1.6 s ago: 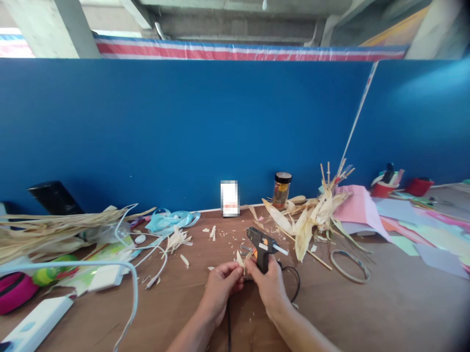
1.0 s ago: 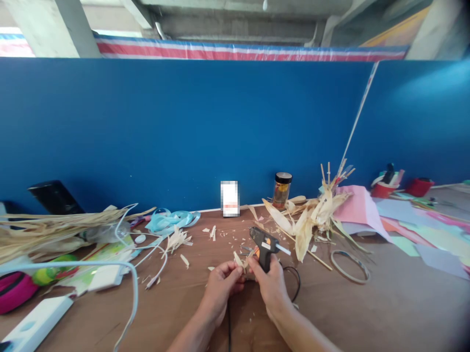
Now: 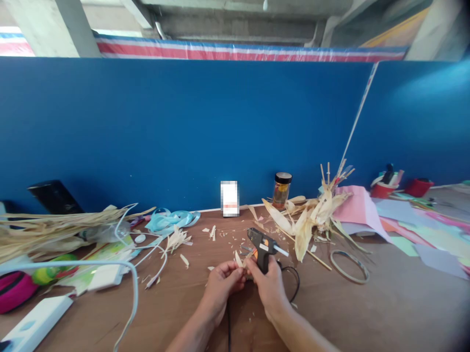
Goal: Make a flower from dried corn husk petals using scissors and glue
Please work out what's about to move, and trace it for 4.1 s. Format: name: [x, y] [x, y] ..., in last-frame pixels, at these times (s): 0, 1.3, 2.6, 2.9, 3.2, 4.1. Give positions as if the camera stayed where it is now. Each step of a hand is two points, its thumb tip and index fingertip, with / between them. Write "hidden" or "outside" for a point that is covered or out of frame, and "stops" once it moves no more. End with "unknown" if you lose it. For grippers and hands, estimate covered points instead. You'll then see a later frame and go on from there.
black hot glue gun: [262, 247] [264, 244] [263, 245] [264, 244] [264, 244] [247, 260]
corn husk petal: [238, 259] [236, 258] [231, 257] [225, 255] [209, 247] [202, 246]
left hand: [244, 269]/[245, 270] [243, 266]/[242, 269] [238, 263]/[237, 266] [231, 259]/[229, 261] [218, 251]/[217, 252] [206, 251]/[206, 251]
right hand: [249, 259]/[252, 255] [254, 255]/[254, 250] [257, 254]/[258, 253] [257, 253]/[258, 250] [256, 254]/[257, 249] [259, 272]/[251, 252]

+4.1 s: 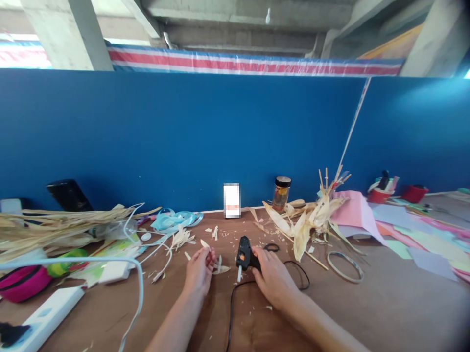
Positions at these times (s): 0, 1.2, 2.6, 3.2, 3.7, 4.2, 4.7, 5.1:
black hot glue gun: [248, 256] [345, 271] [347, 272] [345, 273] [361, 265] [342, 268] [347, 270] [347, 270]
corn husk petal: [205, 244] [210, 246] [213, 245] [219, 246] [219, 247] [213, 245] stops
left hand: [209, 249]/[209, 249] [212, 252]/[213, 249] [216, 252]/[216, 250] [221, 254]/[223, 253] [220, 254]/[223, 253] [214, 250]/[215, 251] [218, 252]/[219, 252] [218, 253]/[220, 251]
right hand: [259, 269]/[252, 250] [351, 285]/[354, 276] [238, 274]/[235, 272] [365, 293]/[357, 276] [375, 283]/[371, 269] [339, 273]/[338, 258] [241, 261]/[236, 256] [277, 257]/[271, 255]

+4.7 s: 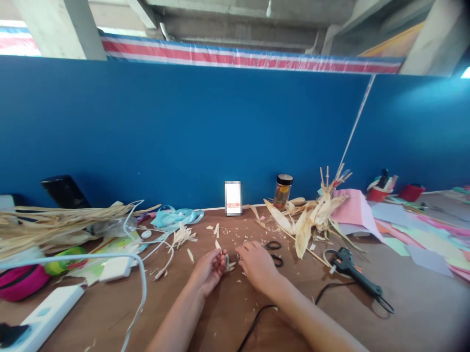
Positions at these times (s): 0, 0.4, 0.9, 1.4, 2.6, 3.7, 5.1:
black hot glue gun: [350, 269] [350, 269] [350, 269] [350, 269] [347, 260] [363, 250] [257, 259]
black-handled scissors: [271, 252] [264, 250] [246, 259] [240, 263] [244, 268] stops
corn husk petal: [218, 245] [217, 245] [217, 245] [211, 241] [240, 254] [240, 253] [233, 247]
left hand: [221, 250]/[222, 250] [221, 250]/[223, 248] [220, 250]/[220, 251] [214, 246]/[214, 247] [245, 261]/[243, 260] [246, 261]/[243, 260] [235, 253]/[237, 252]
right hand: [245, 258]/[239, 253] [280, 254]/[274, 252] [261, 263]/[257, 259] [258, 266]/[252, 260] [332, 281]/[328, 271] [373, 263]/[369, 256] [255, 267]/[251, 272]

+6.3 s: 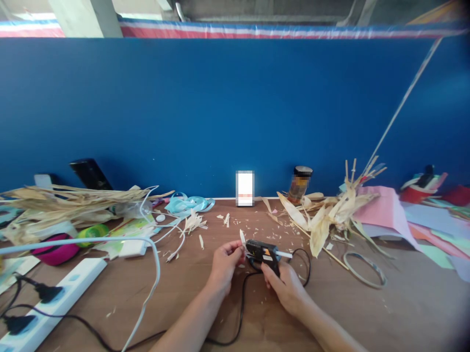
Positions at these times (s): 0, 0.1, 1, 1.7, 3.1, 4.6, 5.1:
black hot glue gun: [265, 255] [265, 255] [265, 255] [271, 252] [377, 279] stops
corn husk petal: [242, 239] [242, 238] [242, 239] [242, 238] [218, 222] [236, 240] [238, 240]
left hand: [246, 246]/[247, 244] [246, 246]/[246, 243] [246, 246]/[244, 240] [245, 246]/[242, 238] [223, 230]/[219, 226] [239, 249]/[236, 246] [242, 250]/[238, 246]
right hand: [264, 263]/[264, 277] [263, 264]/[264, 279] [263, 264]/[265, 282] [267, 262]/[265, 265] [373, 285]/[377, 271] [256, 257]/[255, 259] [249, 256]/[252, 254]

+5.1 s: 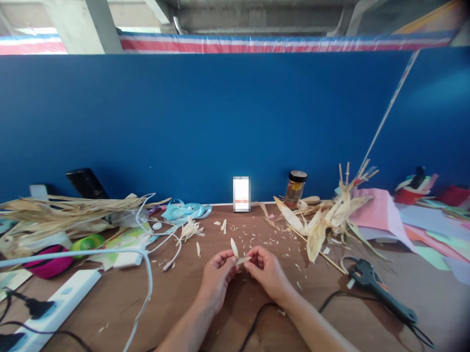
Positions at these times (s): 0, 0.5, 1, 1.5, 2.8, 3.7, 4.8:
corn husk petal: [234, 247] [238, 250] [239, 252] [241, 253] stops
left hand: [238, 257]/[234, 253] [241, 260]/[238, 256] [244, 263]/[243, 259] [246, 263]/[245, 260] [247, 265]/[247, 261] stops
right hand: [245, 264]/[248, 261] [251, 255]/[254, 256] [251, 254]/[253, 258] [249, 257]/[250, 260] stops

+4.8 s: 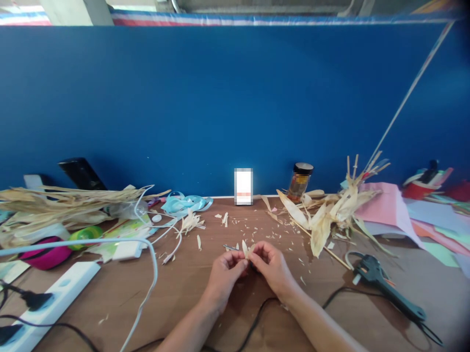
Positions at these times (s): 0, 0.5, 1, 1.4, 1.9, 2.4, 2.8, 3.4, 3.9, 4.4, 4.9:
black-handled scissors: [251, 263] [251, 263] [251, 263] [251, 263] [251, 263] [251, 263] [251, 263] [250, 257] [252, 252] [258, 250] [251, 246]
corn husk petal: [245, 249] [245, 250] [248, 252] [248, 253] [243, 250] [241, 247] [241, 248] [222, 237] [223, 238] [233, 244] [245, 252]
corn husk petal: [249, 251] [251, 251] [255, 254] [253, 253] [249, 251] [244, 251] [245, 248] [226, 237] [229, 238] [237, 247] [247, 254]
left hand: [250, 260]/[249, 259] [249, 260]/[245, 250] [252, 262]/[244, 247] [251, 261]/[244, 247] [248, 260]/[247, 259] [246, 258]/[245, 260] [246, 258]/[242, 249] [228, 246]/[225, 243] [230, 247]/[228, 245] [239, 254]/[237, 252] [250, 263]/[246, 264]
right hand: [250, 253]/[252, 255] [250, 257]/[252, 254] [250, 260]/[252, 252] [252, 257]/[253, 250] [255, 252]/[255, 247] [254, 252]/[255, 247] [255, 251]/[255, 246] [260, 259]/[255, 259] [262, 255]/[259, 258] [260, 251]/[257, 248] [253, 256]/[252, 261]

